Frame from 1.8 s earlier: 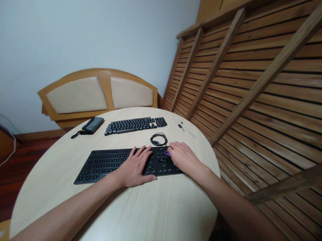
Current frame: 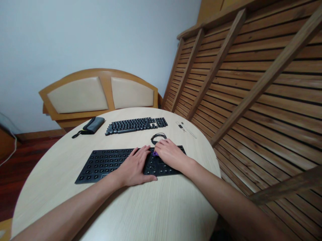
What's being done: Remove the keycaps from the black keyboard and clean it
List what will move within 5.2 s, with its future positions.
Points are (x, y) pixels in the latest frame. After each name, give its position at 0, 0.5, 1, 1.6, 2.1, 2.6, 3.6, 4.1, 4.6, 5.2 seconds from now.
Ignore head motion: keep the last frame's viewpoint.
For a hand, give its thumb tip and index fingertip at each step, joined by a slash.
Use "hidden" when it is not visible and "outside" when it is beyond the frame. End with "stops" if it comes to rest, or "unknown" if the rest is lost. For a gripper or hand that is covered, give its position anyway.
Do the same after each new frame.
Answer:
purple cleaning cloth: (156, 153) (157, 178) (175, 181) (176, 151) (176, 151) (177, 149) (175, 150) (174, 148) (177, 147) (189, 146)
right hand: (157, 152)/(157, 153) (160, 174)/(159, 176) (177, 178)/(175, 180) (177, 152)/(175, 151) (178, 151)/(175, 152) (179, 150)/(175, 151) (177, 151)/(174, 152) (176, 151)/(173, 151) (177, 151)/(175, 150) (190, 149)/(190, 150)

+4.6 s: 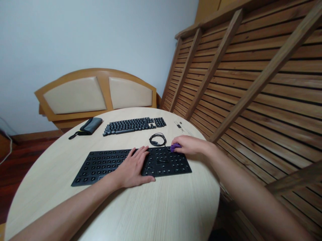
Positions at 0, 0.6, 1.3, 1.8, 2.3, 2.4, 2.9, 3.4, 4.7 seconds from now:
purple cleaning cloth: (175, 147) (187, 145) (191, 166) (190, 157) (197, 172) (197, 168) (188, 152) stops
right hand: (175, 150)/(174, 150) (188, 149)/(189, 150) (196, 169)/(190, 170) (189, 159)/(186, 159) (202, 175)/(196, 175) (199, 169)/(194, 170) (188, 153)/(183, 151) (190, 156)/(184, 156) (188, 153)/(184, 151)

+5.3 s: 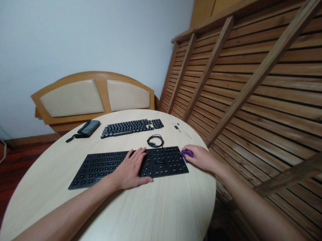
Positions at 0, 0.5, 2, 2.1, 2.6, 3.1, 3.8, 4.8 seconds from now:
purple cleaning cloth: (187, 154) (195, 169) (156, 149) (157, 151) (162, 163) (161, 147) (157, 158) (161, 147)
left hand: (152, 180)/(148, 155) (152, 180)/(148, 155) (155, 182)/(150, 154) (151, 183)/(149, 154) (151, 181)/(149, 153) (142, 180)/(142, 150) (144, 178)/(143, 151) (145, 178)/(144, 152)
right hand: (186, 155)/(182, 154) (196, 173)/(190, 173) (158, 151)/(152, 148) (160, 152)/(152, 149) (163, 163)/(155, 164) (160, 148)/(154, 145) (156, 159)/(149, 157) (159, 146)/(155, 143)

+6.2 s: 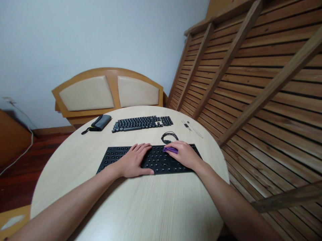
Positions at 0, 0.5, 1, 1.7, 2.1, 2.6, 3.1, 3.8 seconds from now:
purple cleaning cloth: (171, 150) (164, 159) (157, 166) (159, 167) (159, 173) (179, 174) (173, 176) (226, 174)
left hand: (154, 174)/(153, 148) (154, 174)/(154, 148) (151, 180)/(154, 148) stops
right hand: (167, 151)/(164, 149) (159, 161)/(156, 158) (154, 169)/(152, 166) (155, 170)/(152, 167) (157, 176)/(153, 176) (183, 179)/(178, 182) (177, 179)/(168, 178) (230, 172)/(224, 173)

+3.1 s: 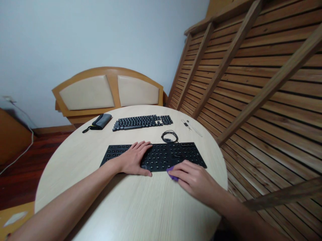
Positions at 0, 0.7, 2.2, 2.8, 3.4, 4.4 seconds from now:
purple cleaning cloth: (173, 173) (224, 171) (166, 144) (158, 146) (159, 145) (167, 142)
right hand: (176, 176)/(168, 174) (229, 169)/(222, 170) (171, 142)/(167, 143) (160, 148)/(156, 147) (160, 146)/(153, 144) (169, 143)/(162, 143)

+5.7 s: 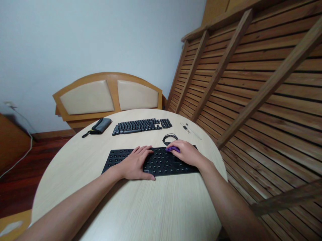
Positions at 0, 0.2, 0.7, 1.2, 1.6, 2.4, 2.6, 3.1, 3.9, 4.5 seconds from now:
purple cleaning cloth: (173, 149) (172, 149) (172, 156) (170, 154) (169, 155) (165, 155) (166, 155) (167, 155) (167, 157) (163, 158)
right hand: (172, 150)/(166, 150) (172, 150)/(166, 149) (174, 159)/(168, 157) (170, 157)/(165, 155) (168, 157)/(163, 155) (165, 156)/(160, 155) (165, 156)/(160, 155) (166, 156)/(162, 156) (165, 159)/(161, 158) (161, 158)/(157, 158)

